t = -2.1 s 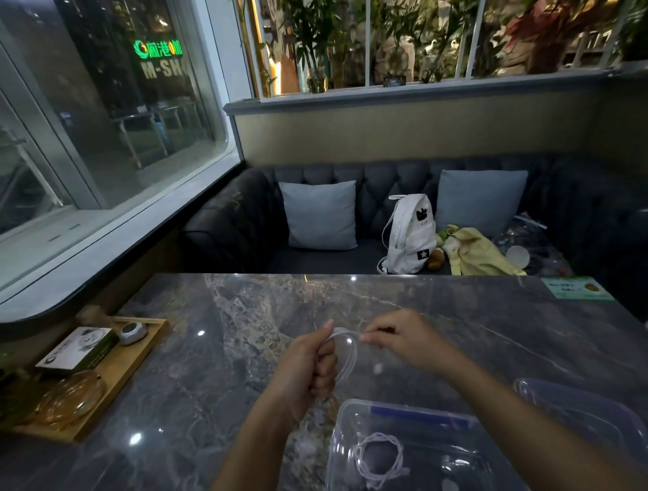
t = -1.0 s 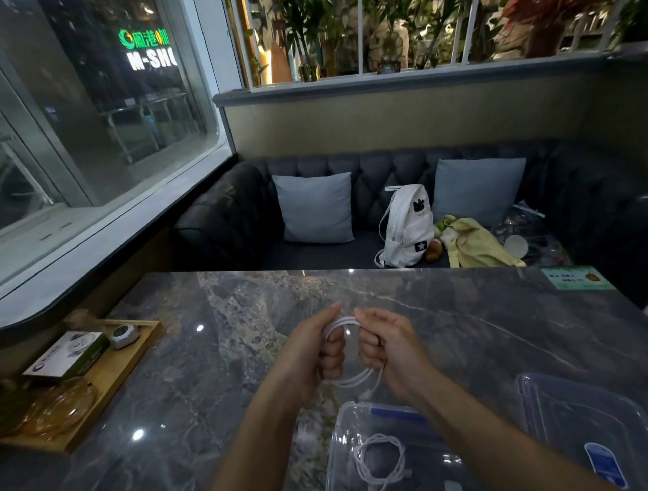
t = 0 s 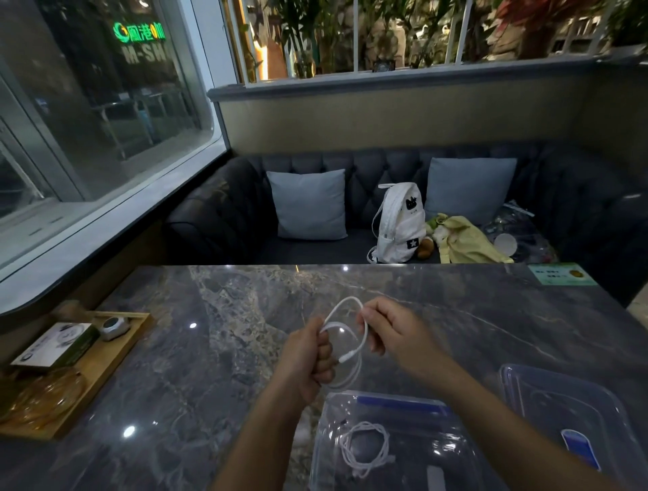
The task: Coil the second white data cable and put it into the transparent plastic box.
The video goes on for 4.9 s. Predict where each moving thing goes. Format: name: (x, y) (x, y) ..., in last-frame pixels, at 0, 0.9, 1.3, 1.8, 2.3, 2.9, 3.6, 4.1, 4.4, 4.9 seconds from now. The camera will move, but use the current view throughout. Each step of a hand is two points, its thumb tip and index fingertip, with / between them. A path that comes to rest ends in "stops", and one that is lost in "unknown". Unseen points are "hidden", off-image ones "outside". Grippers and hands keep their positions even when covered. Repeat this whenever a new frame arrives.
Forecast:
white data cable: (344, 346) (362, 359) (352, 360) (362, 362) (379, 344) (374, 353) (388, 335) (377, 351) (376, 344) (373, 332)
left hand: (324, 317)/(313, 340) (343, 316)/(327, 349) (331, 319)/(310, 349) (346, 316)/(325, 348) (347, 319)/(347, 338) (365, 343)/(352, 334) (360, 321)/(365, 298) (368, 360)/(362, 361) (363, 372)/(374, 370) (354, 344)/(359, 349)
right hand: (360, 308)/(357, 327) (361, 363)/(363, 361) (382, 334)/(384, 334) (370, 334)/(368, 354) (383, 316)/(394, 339) (381, 324)/(385, 344) (405, 309)/(403, 322) (391, 346)/(395, 342) (399, 342)/(390, 338) (400, 333)/(385, 324)

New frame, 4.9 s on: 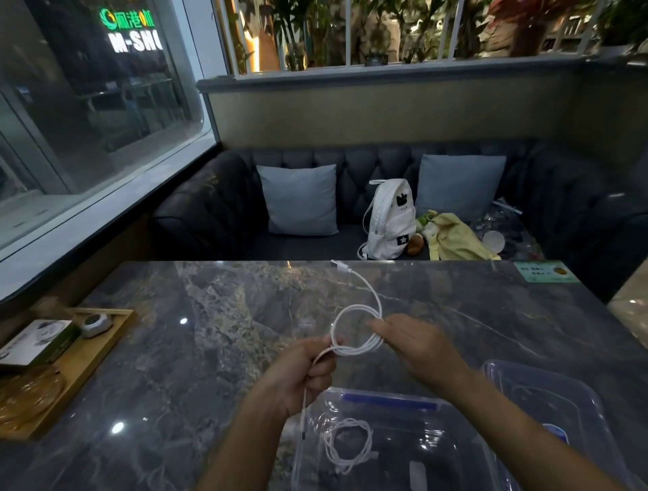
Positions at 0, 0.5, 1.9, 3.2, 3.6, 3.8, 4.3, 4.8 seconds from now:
white data cable: (356, 330) (357, 320) (358, 348) (360, 317) (356, 323) (354, 326) (376, 331) (385, 341)
left hand: (337, 343)/(342, 347) (335, 318)/(352, 332) (344, 327)/(354, 347) (368, 324)/(392, 364) unknown
right hand: (383, 331)/(369, 323) (372, 312)/(362, 311) (364, 336)/(370, 334) (356, 324)/(350, 317) unknown

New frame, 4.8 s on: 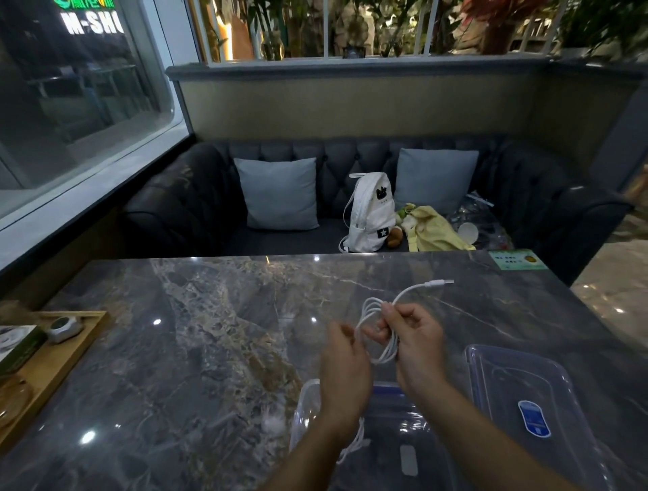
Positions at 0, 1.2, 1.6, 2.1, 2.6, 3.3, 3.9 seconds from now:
white data cable: (378, 330) (362, 351) (360, 348) (363, 354) (369, 360) (376, 364) (380, 371)
left hand: (361, 327)/(362, 332) (349, 322)/(359, 335) (351, 321)/(358, 335) (354, 326)/(365, 348) (363, 323)/(375, 346) (367, 342)/(370, 349) (364, 360)/(374, 352)
right hand: (383, 306)/(381, 314) (376, 345)/(376, 359) (356, 343)/(357, 337) (363, 344)/(368, 321) (374, 340)/(373, 336) (378, 346)/(387, 345) (373, 362)/(372, 327)

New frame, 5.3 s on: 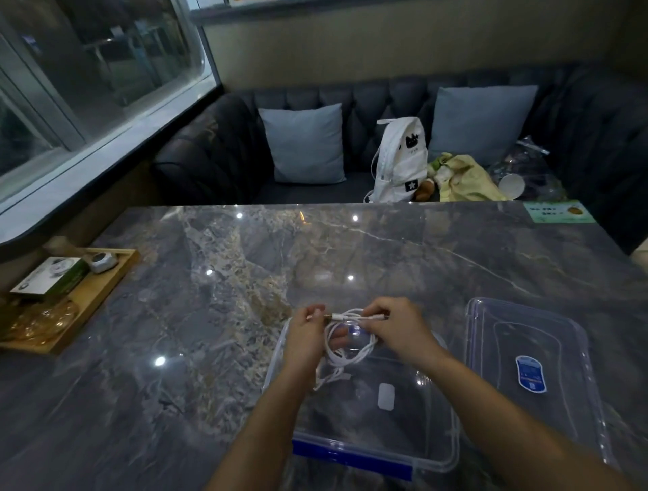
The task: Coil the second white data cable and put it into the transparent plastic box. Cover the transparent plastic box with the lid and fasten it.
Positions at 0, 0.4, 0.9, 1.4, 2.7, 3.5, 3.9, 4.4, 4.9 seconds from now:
white data cable: (350, 336) (354, 340) (341, 324) (366, 360) (387, 363) stops
clear plastic lid with blue label: (531, 374) (531, 374) (531, 374) (531, 374) (531, 374) (540, 382) (548, 335) (446, 278) (364, 347)
left hand: (323, 310)/(329, 306) (340, 343)/(354, 318) (338, 333)/(334, 311) (348, 351)/(360, 356) (448, 323)/(438, 316) (513, 360)/(496, 353) (505, 321)/(513, 323) (423, 287)/(427, 284) (296, 328)/(284, 349)
right hand: (358, 323)/(359, 321) (359, 337)/(363, 331) (366, 297)/(357, 323) (381, 362)/(391, 363) (463, 326)/(469, 328) (542, 413)/(579, 397) (551, 357)/(594, 338) (500, 293)/(548, 287) (416, 327)/(430, 310)

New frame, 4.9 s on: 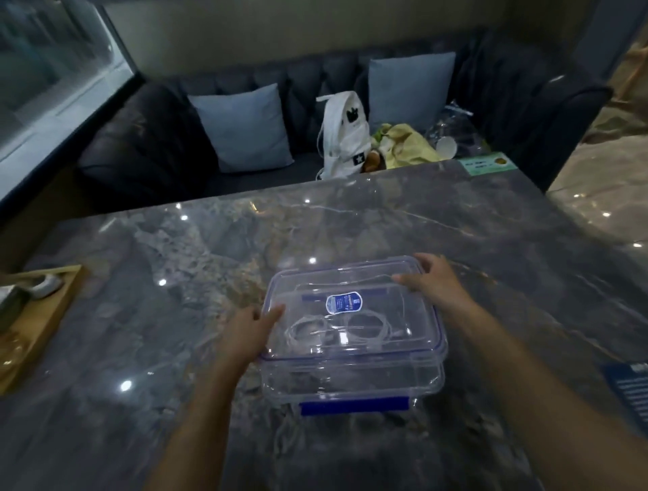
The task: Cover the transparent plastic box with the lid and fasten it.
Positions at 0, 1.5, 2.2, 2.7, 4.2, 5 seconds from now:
clear plastic lid with blue label: (349, 306) (348, 306) (347, 307) (347, 306) (343, 286) (344, 288)
clear plastic box with blue latches: (352, 350) (347, 322) (334, 305) stops
left hand: (281, 304)/(272, 328) (288, 327)/(291, 324) (314, 313)/(293, 282) (330, 296)/(313, 266) (357, 326)/(351, 313) (348, 360)/(358, 332)
right hand: (390, 280)/(399, 264) (402, 291)/(403, 274) (401, 293)/(411, 265) (386, 282)/(399, 257) (358, 256)/(367, 249) (360, 252)/(365, 246)

